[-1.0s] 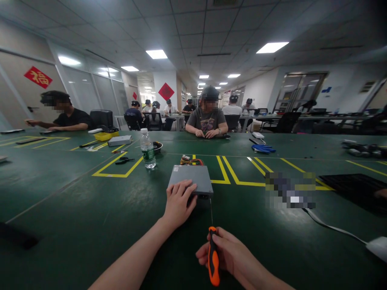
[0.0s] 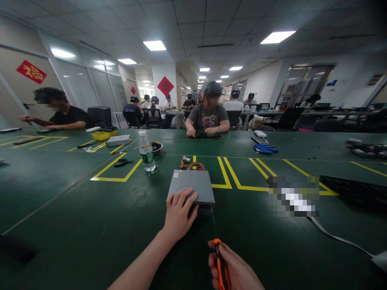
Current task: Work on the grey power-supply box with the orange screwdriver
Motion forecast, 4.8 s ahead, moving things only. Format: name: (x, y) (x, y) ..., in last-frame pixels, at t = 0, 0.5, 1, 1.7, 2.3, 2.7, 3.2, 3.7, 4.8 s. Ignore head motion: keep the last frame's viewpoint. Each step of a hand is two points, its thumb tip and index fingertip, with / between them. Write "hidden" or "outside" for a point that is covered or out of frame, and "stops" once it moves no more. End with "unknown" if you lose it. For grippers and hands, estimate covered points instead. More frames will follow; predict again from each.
orange and black screwdriver: (218, 251) (215, 250) (218, 251) (216, 249) (215, 250) (215, 250) (213, 249) (206, 251) (203, 251)
right hand: (212, 243)/(209, 246) (212, 245)/(208, 246) (218, 242)/(214, 247) (217, 242)/(211, 241) (215, 243)/(210, 245) (216, 244)/(209, 245) (214, 243)/(204, 241) (208, 241)/(201, 247) (201, 243)/(200, 248)

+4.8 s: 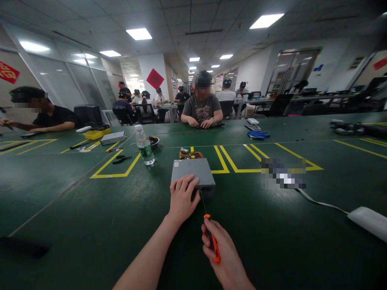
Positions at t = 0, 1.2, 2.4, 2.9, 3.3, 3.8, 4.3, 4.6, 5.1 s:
orange and black screwdriver: (209, 225) (207, 224) (208, 224) (208, 224) (221, 225) stops
right hand: (206, 218)/(206, 224) (207, 215)/(203, 222) (208, 215)/(201, 219) (208, 216)/(201, 220) (220, 218)/(214, 221) (221, 217)/(214, 220) stops

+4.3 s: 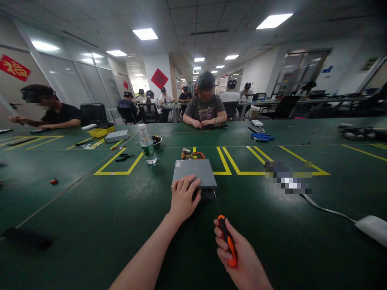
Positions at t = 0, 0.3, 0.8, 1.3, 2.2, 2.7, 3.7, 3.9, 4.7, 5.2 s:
orange and black screwdriver: (223, 226) (224, 225) (223, 226) (223, 225) (223, 225) (224, 224) (212, 225) (211, 224) (205, 225) (205, 225)
right hand: (223, 219)/(218, 221) (224, 221)/(220, 223) (224, 220)/(217, 222) (224, 221)/(217, 221) (223, 219)/(216, 222) (224, 219)/(218, 222) (211, 217)/(207, 223) (210, 219)/(208, 225) (206, 219)/(202, 219) (207, 219)/(200, 220)

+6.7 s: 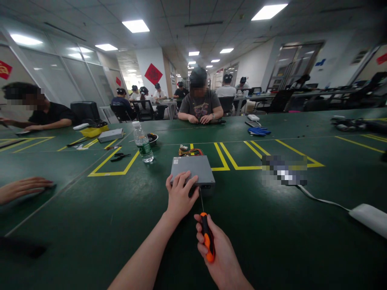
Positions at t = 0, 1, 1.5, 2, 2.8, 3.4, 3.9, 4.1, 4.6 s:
orange and black screwdriver: (205, 222) (220, 223) (220, 221) (221, 222) (220, 221) (221, 220) (228, 211) (224, 223) (230, 218)
right hand: (206, 214)/(199, 217) (221, 216)/(213, 220) (221, 213)/(214, 219) (221, 215)/(217, 218) (219, 216)/(217, 219) (218, 225)/(221, 215) (227, 215)/(227, 211) (225, 228)/(221, 221) (230, 226)/(229, 217)

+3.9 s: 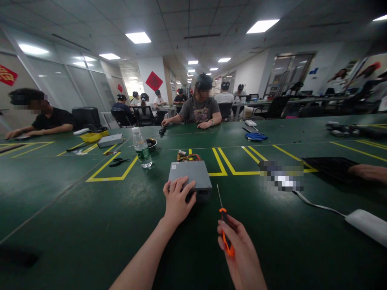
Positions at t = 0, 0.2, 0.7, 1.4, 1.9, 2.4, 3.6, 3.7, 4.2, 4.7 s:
orange and black screwdriver: (224, 217) (220, 230) (226, 224) (226, 224) (213, 225) (221, 223) (224, 223) (225, 223) (219, 227) (218, 227)
right hand: (222, 220)/(223, 217) (220, 235)/(218, 227) (226, 233)/(225, 224) (228, 231)/(226, 223) (223, 251)/(203, 241) (228, 260)/(219, 241) (225, 241)/(218, 238) (224, 240)/(223, 237) (222, 269)/(213, 241) (224, 274)/(216, 240)

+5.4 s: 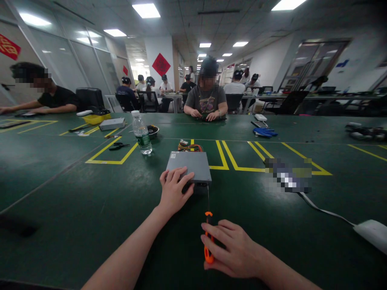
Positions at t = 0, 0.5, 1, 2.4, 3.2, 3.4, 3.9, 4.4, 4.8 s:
orange and black screwdriver: (209, 222) (210, 223) (205, 224) (201, 222) (199, 222) (197, 221) stops
right hand: (208, 268)/(204, 241) (210, 264)/(205, 242) (210, 268)/(207, 247) (203, 267)/(197, 243) (198, 273)/(193, 243) (197, 269)/(193, 246) (196, 264)/(195, 248) (196, 260)/(197, 249) (195, 266)/(193, 247)

